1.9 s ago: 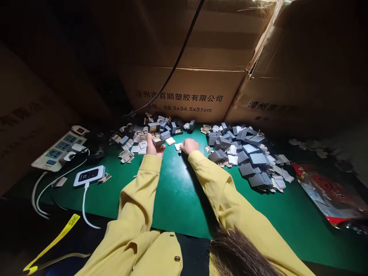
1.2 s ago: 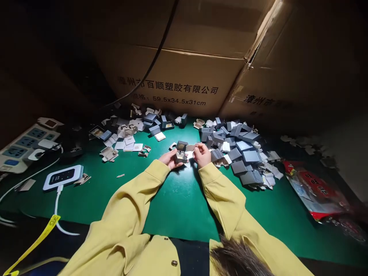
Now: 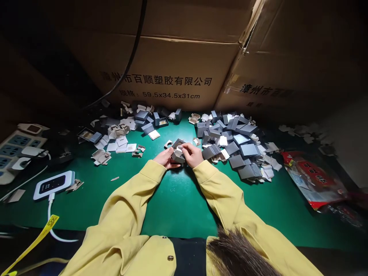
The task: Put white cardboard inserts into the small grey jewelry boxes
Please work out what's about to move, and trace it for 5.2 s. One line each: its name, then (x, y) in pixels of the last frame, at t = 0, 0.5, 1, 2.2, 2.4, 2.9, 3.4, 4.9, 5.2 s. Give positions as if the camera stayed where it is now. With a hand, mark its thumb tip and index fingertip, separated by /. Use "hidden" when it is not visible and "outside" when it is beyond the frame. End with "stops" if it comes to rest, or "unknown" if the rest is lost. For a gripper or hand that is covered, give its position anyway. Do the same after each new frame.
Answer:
small grey hinged jewelry box: (178, 151) (179, 151) (179, 150) (161, 143) (156, 143) (101, 144) (143, 144) (184, 153) (186, 156)
white cardboard insert: hidden hidden hidden hidden (130, 149) (129, 150) (168, 154) (197, 148) (187, 153)
left hand: (174, 147)/(180, 148) (175, 147)/(179, 147) (177, 149)/(179, 144) (155, 139)/(165, 140) (149, 139)/(160, 138) (90, 145)/(104, 138) (135, 141)/(145, 140) (177, 152)/(186, 151) (181, 154)/(188, 153)

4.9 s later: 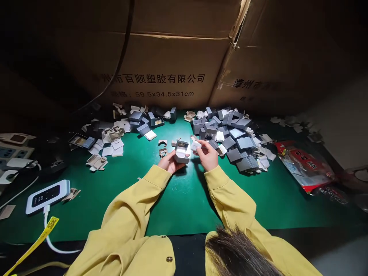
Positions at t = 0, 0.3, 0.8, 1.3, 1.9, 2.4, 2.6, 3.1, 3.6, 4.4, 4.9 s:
small grey hinged jewelry box: (182, 152) (185, 154) (186, 155) (188, 157) (187, 157) (180, 162) (173, 159) (109, 141) (114, 139) (172, 161) (164, 157)
white cardboard insert: (195, 145) (187, 151) (186, 153) hidden hidden hidden hidden hidden hidden hidden hidden
left hand: (176, 151)/(184, 149) (180, 153)/(186, 151) (181, 153)/(186, 151) (183, 153)/(188, 154) (184, 155)/(189, 155) (184, 157)/(184, 156) (178, 152)/(179, 151) (114, 137)/(114, 138) (119, 136)/(119, 136) (176, 157)/(177, 153) (167, 145)/(173, 147)
right hand: (196, 147)/(196, 141) (194, 148)/(191, 147) (190, 150)/(187, 149) (192, 149)/(192, 150) (191, 150)/(191, 147) (185, 160)/(182, 150) (184, 157)/(183, 146) (183, 156)/(179, 155) (181, 157)/(177, 160) (182, 159)/(184, 157) (188, 156)/(189, 147)

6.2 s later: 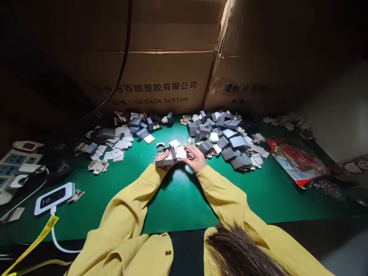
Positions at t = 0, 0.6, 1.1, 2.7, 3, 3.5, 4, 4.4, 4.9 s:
small grey hinged jewelry box: (166, 159) (167, 159) (169, 158) hidden (171, 158) stops
right hand: (181, 158)/(181, 146) (182, 160)/(179, 150) (184, 156)/(184, 149) (184, 157)/(183, 149) (184, 155)/(184, 148) (185, 155)/(184, 147) (178, 159)/(178, 150) (178, 160)/(177, 151) (177, 161)/(177, 159)

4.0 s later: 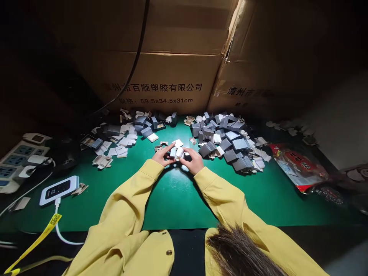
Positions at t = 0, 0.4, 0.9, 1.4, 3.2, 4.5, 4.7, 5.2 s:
right hand: (181, 158)/(181, 149) (181, 160)/(180, 150) (180, 161)/(179, 158) (183, 163)/(179, 159) (178, 160)/(176, 156) (178, 164)/(176, 155) (177, 166)/(175, 156) (183, 155)/(181, 153)

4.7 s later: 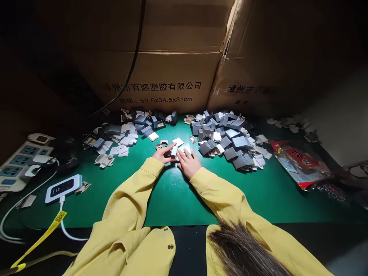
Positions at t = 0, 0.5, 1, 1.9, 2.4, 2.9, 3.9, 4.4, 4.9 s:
small grey hinged jewelry box: (175, 153) (175, 153) (181, 153) (182, 158) (182, 160) (183, 161) (186, 154) (186, 153) (203, 130)
white square box insert: hidden (179, 155) (183, 160) (183, 163) (180, 167) (182, 167) hidden hidden hidden
left hand: (176, 159)/(176, 143) (175, 157)/(175, 141) (180, 156)/(180, 145) (182, 158)/(182, 154) (179, 163)/(183, 159) (181, 162)/(181, 163) (185, 159)/(184, 149) (184, 157)/(184, 147) (199, 135)/(198, 127)
right hand: (177, 164)/(175, 154) (183, 153)/(181, 151) (183, 157)/(184, 154) (183, 157)/(186, 158) (183, 157)/(184, 155) (185, 155)/(185, 155) (181, 157)/(187, 158) (185, 156)/(186, 156) (201, 137)/(200, 133)

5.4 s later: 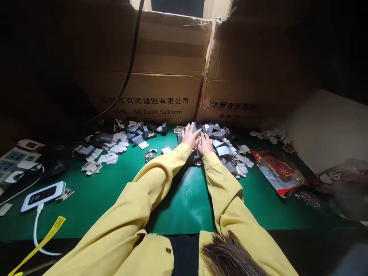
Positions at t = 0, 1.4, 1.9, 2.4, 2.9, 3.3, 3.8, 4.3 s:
small grey hinged jewelry box: (137, 140) (137, 140) (137, 139) (140, 135) (162, 146) (159, 150) (149, 145) (153, 147)
white cardboard insert: hidden (164, 158) (166, 157) (168, 159) (169, 156) (168, 160) (170, 160) (172, 158)
left hand: (197, 138)/(201, 132) (161, 157)/(163, 156) (138, 141)/(135, 134) (134, 137)/(131, 132) (158, 152)/(160, 147) (152, 148)/(162, 150) (148, 147)/(147, 144) (156, 154)/(147, 147)
right hand: (200, 141)/(200, 134) (167, 154)/(164, 153) (172, 157)/(167, 154) (171, 156)/(167, 156) (170, 153)/(168, 156) (170, 153)/(167, 155) (175, 155)/(170, 154) (176, 152)/(173, 150)

